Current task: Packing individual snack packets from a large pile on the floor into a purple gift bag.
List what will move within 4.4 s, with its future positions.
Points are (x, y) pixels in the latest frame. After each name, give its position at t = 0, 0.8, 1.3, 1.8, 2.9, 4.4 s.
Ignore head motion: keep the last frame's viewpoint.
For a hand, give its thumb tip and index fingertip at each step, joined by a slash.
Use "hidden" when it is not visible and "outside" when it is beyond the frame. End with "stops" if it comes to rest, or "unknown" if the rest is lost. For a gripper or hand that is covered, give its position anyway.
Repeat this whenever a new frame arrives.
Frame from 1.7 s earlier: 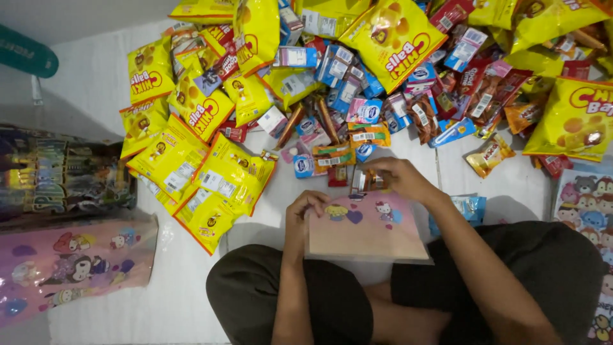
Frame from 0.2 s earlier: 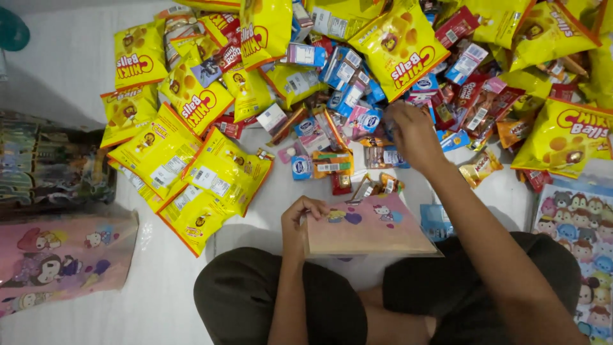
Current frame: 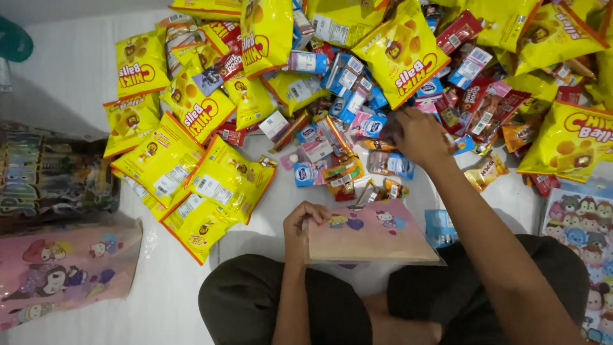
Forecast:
purple cartoon gift bag: (369, 233) (355, 216) (348, 198) (345, 196) (375, 192) (382, 204)
small blue milk carton: (398, 134) (403, 152) (406, 163) (405, 145) (405, 145) hidden
left hand: (324, 216)/(320, 223) (315, 198)/(313, 203) (294, 193)/(282, 187) (311, 258)/(318, 245) (309, 224)/(312, 224) (322, 234)/(325, 224)
right hand: (395, 134)/(397, 123) (385, 140)/(392, 127) (404, 191)/(412, 182) (396, 236)/(384, 235) (400, 238)/(402, 237) (374, 278)/(375, 260)

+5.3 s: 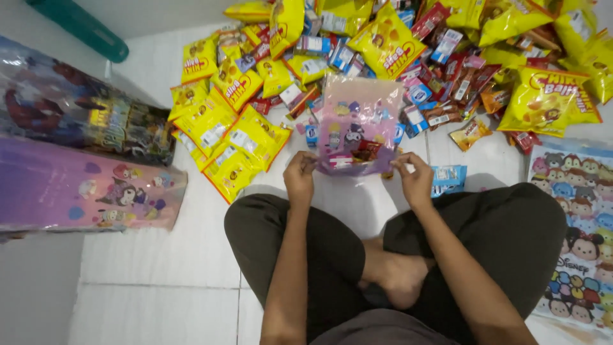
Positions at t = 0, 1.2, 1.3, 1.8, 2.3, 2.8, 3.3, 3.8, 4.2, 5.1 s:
purple cartoon gift bag: (358, 127) (365, 161) (367, 156) (377, 126) (369, 131) (374, 130) (377, 131) (380, 132) (383, 131) (376, 127)
left hand: (313, 161)/(316, 156) (321, 168)/(286, 135) (338, 197)/(311, 159) (351, 178)/(343, 172) (349, 180)/(333, 174) (343, 193)/(332, 183) (348, 201)/(344, 190) (337, 192)/(333, 186) (344, 179)/(341, 180) (343, 180)/(342, 178)
right hand: (392, 160)/(395, 160) (400, 177)/(416, 153) (382, 204)/(390, 178) (380, 191)/(380, 181) (381, 195)/(385, 177) (392, 193)/(410, 168) (388, 187)/(397, 158) (376, 206)/(378, 186) (374, 206)/(381, 187) (385, 196)/(390, 182)

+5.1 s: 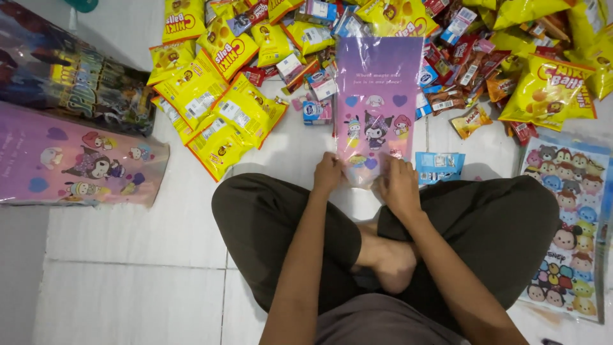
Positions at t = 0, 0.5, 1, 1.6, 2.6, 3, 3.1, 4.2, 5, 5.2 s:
purple cartoon gift bag: (377, 107) (383, 102) (362, 105) (352, 100) (331, 106) (346, 109) (344, 109) (404, 113) (368, 119) (375, 123)
left hand: (339, 161)/(338, 159) (349, 163)/(340, 157) (347, 164)/(342, 161) (336, 153)/(333, 153) (356, 150)/(348, 158) (357, 159)/(338, 149) (351, 158)/(325, 153) (361, 176)/(346, 151) (359, 183)/(344, 157) (356, 172)/(348, 159)
right hand: (382, 180)/(389, 165) (381, 174)/(390, 158) (382, 177)/(389, 162) (363, 172)/(376, 159) (360, 170)/(357, 156) (383, 160)/(393, 147) (374, 159)/(394, 140) (384, 175)/(389, 158) (379, 173)/(382, 161) (383, 177)/(387, 162)

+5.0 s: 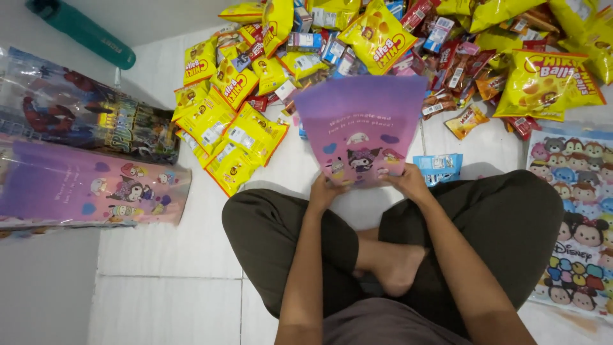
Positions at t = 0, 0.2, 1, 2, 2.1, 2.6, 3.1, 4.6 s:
purple cartoon gift bag: (361, 129) (366, 132) (363, 150) (358, 141) (360, 141) (377, 143) (371, 140) (363, 159)
yellow Chiki Balls packet: (255, 132) (255, 132) (255, 132) (255, 132) (255, 132) (268, 137) (282, 129) (355, 102)
left hand: (358, 189)/(343, 167) (352, 179)/(345, 168) (309, 131)/(308, 125) (266, 113)/(247, 95) (272, 120)/(247, 98) (230, 136)/(223, 145) (252, 131)/(254, 137) (279, 112)/(283, 105)
right hand: (378, 179)/(380, 167) (381, 182)/(383, 168) (420, 118)/(425, 109) (395, 103)/(394, 100) (399, 107)/(393, 100) (424, 122)/(417, 103) (414, 144)/(412, 113) (427, 125)/(428, 118)

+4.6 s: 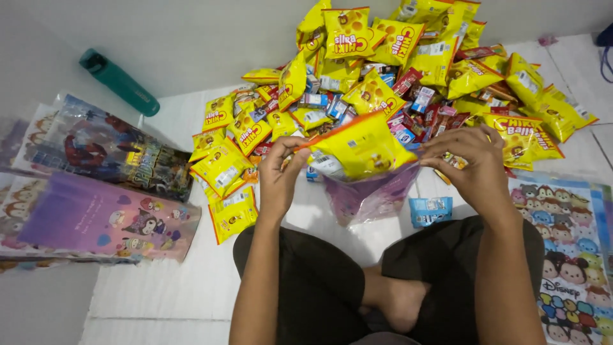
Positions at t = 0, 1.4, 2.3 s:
purple cartoon gift bag: (370, 192) (182, 121) (124, 155)
left hand: (306, 150)/(308, 146) (153, 151)/(160, 156) (217, 164)/(206, 162)
right hand: (420, 164)/(421, 159) (400, 216)/(403, 200) (408, 221)/(412, 207)

